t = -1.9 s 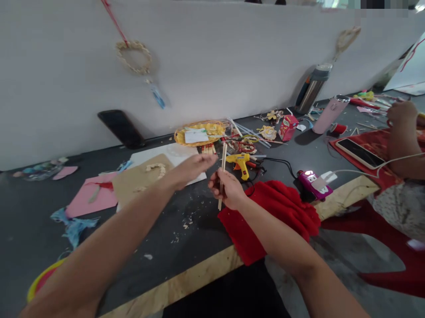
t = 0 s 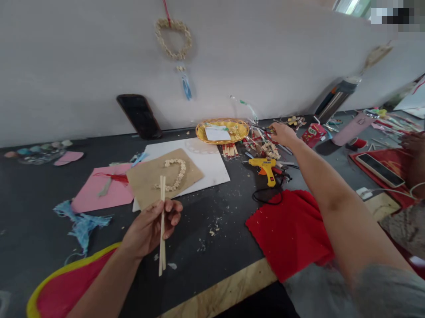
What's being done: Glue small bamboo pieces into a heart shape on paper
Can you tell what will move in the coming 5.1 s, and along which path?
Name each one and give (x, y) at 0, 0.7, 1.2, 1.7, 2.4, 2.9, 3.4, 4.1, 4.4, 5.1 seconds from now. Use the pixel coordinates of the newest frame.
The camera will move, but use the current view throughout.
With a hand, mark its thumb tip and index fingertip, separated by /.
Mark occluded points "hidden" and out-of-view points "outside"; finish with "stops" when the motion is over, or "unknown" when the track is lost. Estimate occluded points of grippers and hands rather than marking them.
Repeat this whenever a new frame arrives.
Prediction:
curved chain of glued bamboo pieces: (270, 133) (270, 146) (276, 135) (267, 144) (268, 143) (267, 142) (272, 125) (229, 160) (231, 158) (234, 169)
left hand: (169, 204)/(168, 211) (171, 203)/(171, 212) (174, 205)/(173, 212) (175, 206)/(175, 213) stops
right hand: (273, 136)/(270, 129) (275, 149)/(281, 154) (282, 140)/(284, 141) (267, 145)/(270, 147) (271, 147)/(275, 149) (272, 146)/(275, 148) (278, 128)/(281, 131) (232, 162)/(236, 161) (235, 153)/(241, 154) (236, 176)/(242, 172)

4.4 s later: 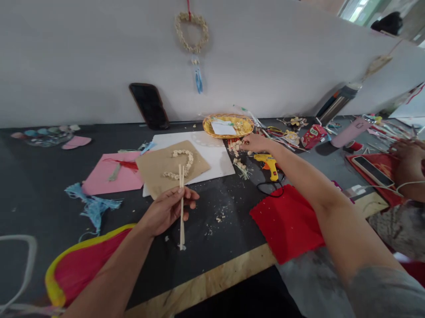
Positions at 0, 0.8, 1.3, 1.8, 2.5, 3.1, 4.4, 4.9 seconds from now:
bamboo chopstick: (181, 206) (182, 207) (182, 207) (182, 207) (182, 204) (212, 195) (210, 184) (210, 182)
bamboo chopstick: (183, 206) (183, 207) (184, 207) (183, 207) (183, 204) (213, 195) (212, 184) (212, 182)
curved chain of glued bamboo pieces: (236, 152) (239, 163) (237, 150) (239, 154) (241, 163) (236, 184) stops
left hand: (189, 191)/(187, 198) (189, 191)/(188, 198) (189, 191)/(188, 198) (188, 192)/(188, 199) (188, 189)/(187, 197) (233, 182)/(227, 182) (230, 181)/(223, 178) (230, 185)/(227, 180)
right hand: (240, 147)/(246, 149) (240, 169)/(246, 166) (244, 147)/(247, 148) unknown

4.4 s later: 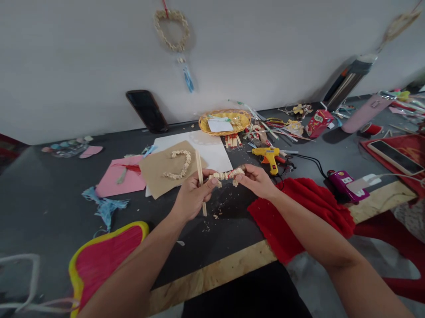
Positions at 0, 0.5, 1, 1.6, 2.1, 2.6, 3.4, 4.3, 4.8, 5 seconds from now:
curved chain of glued bamboo pieces: (226, 176) (227, 178) (226, 179) (224, 176) (224, 176) (224, 176) (225, 170) (225, 169) (226, 167) (228, 166)
right hand: (236, 177)/(236, 180) (235, 181)/(232, 174) (234, 181)/(232, 177) (239, 175)/(235, 171) (237, 172)/(234, 172) (236, 179)/(234, 172) (238, 173)/(236, 168) (236, 179)/(236, 166) (237, 175)/(237, 165) (239, 172)/(239, 164)

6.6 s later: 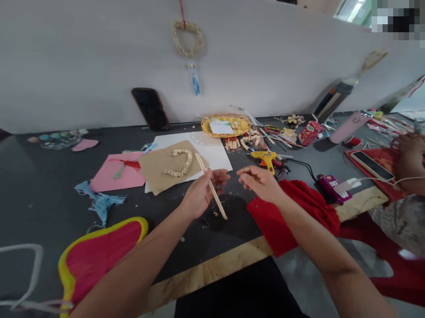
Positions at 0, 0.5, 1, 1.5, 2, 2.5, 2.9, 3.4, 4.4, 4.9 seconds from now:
bamboo chopstick: (211, 185) (229, 189) (229, 191) (199, 205) (211, 208) (233, 190) (229, 183) (177, 229) (145, 311) outside
bamboo chopstick: (212, 185) (231, 192) (233, 195) (241, 193) (240, 177) (243, 176) (235, 184) (237, 195) stops
yellow hot glue gun: (266, 159) (266, 159) (266, 159) (266, 159) (266, 159) (266, 159) (266, 159) (266, 159) (292, 156) (293, 160)
left hand: (214, 168)/(225, 173) (229, 171)/(238, 171) (226, 184)/(223, 184) (200, 185)/(199, 187) (217, 186)/(211, 191) (229, 173)/(226, 178) (227, 177)/(225, 175) (175, 195)/(187, 203) (158, 261)/(164, 266) (140, 290)/(155, 286)
right hand: (242, 174)/(238, 173) (231, 199)/(233, 203) (233, 202)/(235, 204) (237, 189)/(230, 193) (240, 182)/(236, 184) (242, 179)/(239, 183) (235, 195)/(235, 196) (248, 177)/(244, 174) (296, 164)/(301, 159) (266, 160)/(265, 157)

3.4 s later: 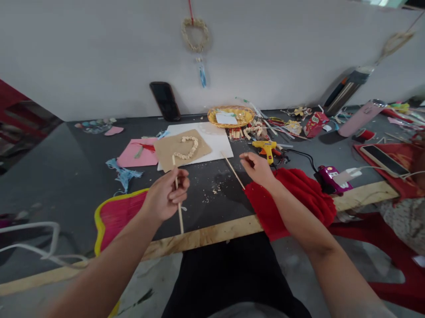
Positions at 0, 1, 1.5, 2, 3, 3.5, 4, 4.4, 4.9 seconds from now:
bamboo chopstick: (178, 194) (149, 245) (137, 266) (115, 275) (151, 192) (162, 195) (194, 172) (193, 172) (191, 177)
yellow hot glue gun: (266, 148) (293, 146) (294, 150) stops
red-handled pruning shears: hidden (259, 151) (259, 151) (249, 146) (236, 184) (227, 177) (205, 127) (213, 142) (208, 147)
pink hand fan with yellow rim: (122, 216) (122, 216) (122, 216) (122, 216) (128, 223) (137, 228) (128, 219) stops
left hand: (178, 168)/(186, 174) (160, 212)/(165, 218) (146, 230)/(158, 232) (127, 236)/(140, 239) (151, 199)/(153, 203) (160, 199)/(163, 203) (200, 147)/(212, 148) (201, 153)/(205, 152) (199, 158)/(204, 156)
right hand: (244, 160)/(241, 158) (296, 153)/(302, 149) (266, 149)/(267, 146) (272, 139)/(272, 142) (271, 172)/(268, 166) (270, 170)/(268, 164) (242, 152)/(241, 144) (239, 169)/(232, 165) (238, 169)/(231, 167)

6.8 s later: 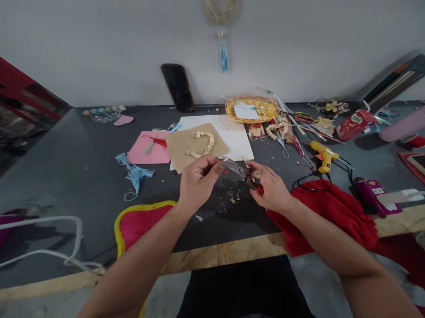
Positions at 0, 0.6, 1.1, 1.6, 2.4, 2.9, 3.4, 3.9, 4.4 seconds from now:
bamboo chopstick: (220, 162) (227, 171) (228, 172) (229, 172) (228, 173) (229, 172) (230, 166) stops
red-handled pruning shears: (242, 171) (247, 177) (248, 178) (248, 177) (248, 178) (249, 179) (252, 170) stops
left hand: (225, 163)/(225, 170) (230, 170)/(231, 177) (233, 170)/(233, 180) (232, 171)/(233, 181) (234, 170)/(232, 183) (234, 170)/(232, 183) (229, 168)/(229, 168) (228, 169)/(228, 174) (231, 170)/(229, 178)
right hand: (255, 186)/(247, 175) (256, 186)/(245, 172) (257, 185)/(245, 169) (258, 185)/(245, 171) (256, 186)/(247, 167) (259, 188)/(245, 172) (259, 180)/(251, 163) (258, 182)/(250, 166) (260, 180)/(251, 167)

